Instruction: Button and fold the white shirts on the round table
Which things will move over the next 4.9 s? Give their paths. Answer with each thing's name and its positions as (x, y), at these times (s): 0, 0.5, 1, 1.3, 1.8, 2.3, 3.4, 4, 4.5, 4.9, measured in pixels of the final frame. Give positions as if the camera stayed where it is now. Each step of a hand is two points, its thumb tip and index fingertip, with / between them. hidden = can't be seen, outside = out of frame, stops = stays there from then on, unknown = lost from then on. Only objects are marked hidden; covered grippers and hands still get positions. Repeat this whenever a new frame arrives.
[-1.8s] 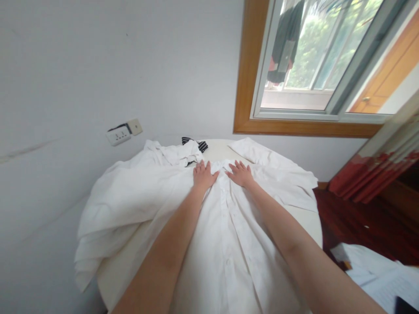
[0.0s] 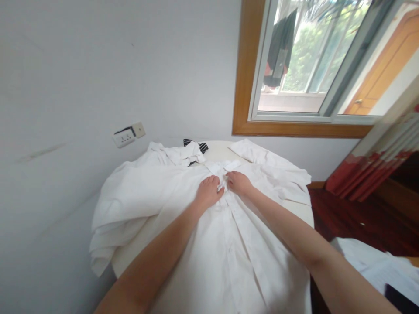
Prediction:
left hand: (222, 188)/(220, 184) (222, 182)/(222, 186) (223, 188)/(226, 186) (224, 188)/(226, 186) (223, 185)/(225, 180) (226, 189)/(226, 182) (235, 201)/(228, 182) (234, 203)/(235, 185) (235, 207)/(237, 193) (235, 209)/(235, 196)
right hand: (230, 181)/(226, 177) (224, 185)/(224, 177) (227, 187)/(225, 179) (228, 194)/(225, 180) (225, 193)/(224, 179) (234, 220)/(242, 219) (239, 182)/(242, 175) (242, 185)/(243, 176) (239, 189)/(240, 179) (230, 183)/(225, 179)

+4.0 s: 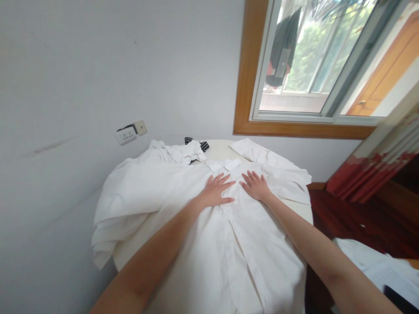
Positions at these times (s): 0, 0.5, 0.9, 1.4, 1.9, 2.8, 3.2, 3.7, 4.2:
left hand: (234, 201)/(235, 184) (235, 204)/(237, 191) (235, 207)/(235, 194) (219, 193)/(221, 184) (219, 192)/(220, 184) (219, 176)/(220, 173) (219, 172)/(219, 174) (218, 174)/(219, 172) (221, 171)/(219, 171)
right hand: (242, 183)/(243, 174) (240, 188)/(240, 178) (230, 181)/(226, 177) (228, 183)/(226, 179) (228, 183)/(225, 180) (229, 179)/(233, 172) (236, 168)/(235, 168) (226, 173)/(223, 169) (227, 173)/(225, 170)

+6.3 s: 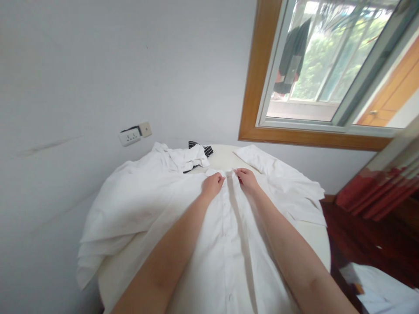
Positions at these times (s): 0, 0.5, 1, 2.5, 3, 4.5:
right hand: (233, 171)/(232, 175) (227, 178)/(225, 181) (227, 180)/(225, 183) (227, 181)/(225, 181) (226, 182)/(224, 181) (224, 179)/(224, 180)

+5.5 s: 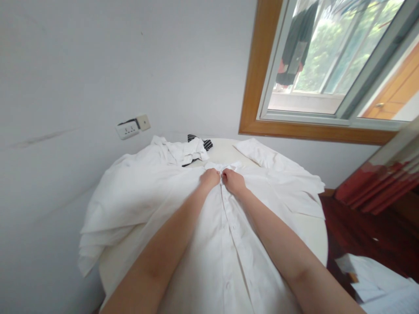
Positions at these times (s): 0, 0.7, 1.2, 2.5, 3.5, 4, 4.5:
white button-up shirt: (227, 230) (227, 230) (226, 230) (227, 229) (227, 230) (226, 217) (224, 213)
left hand: (218, 172)/(216, 176) (220, 174)/(219, 174) (220, 172)/(220, 171) (205, 166)/(204, 163) (207, 170)/(203, 169) (206, 151)/(206, 150) (207, 152)/(207, 150)
right hand: (224, 175)/(224, 176) (224, 176)/(224, 174) (225, 174)/(225, 172) (240, 169)/(242, 167) (241, 170)/(243, 169) (244, 151)/(243, 153) (241, 153)/(239, 153)

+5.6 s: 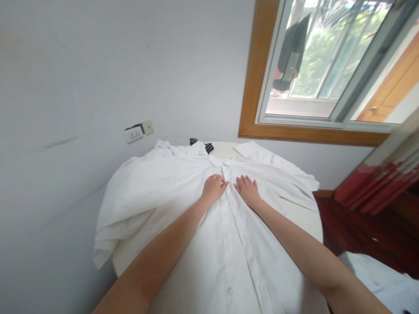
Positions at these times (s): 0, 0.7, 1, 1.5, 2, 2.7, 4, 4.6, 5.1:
right hand: (235, 186)/(237, 179) (238, 187)/(239, 179) (231, 184)/(231, 181) (224, 185)/(226, 185) (229, 180)/(227, 181) (227, 182)/(225, 183) (225, 183)/(224, 182) stops

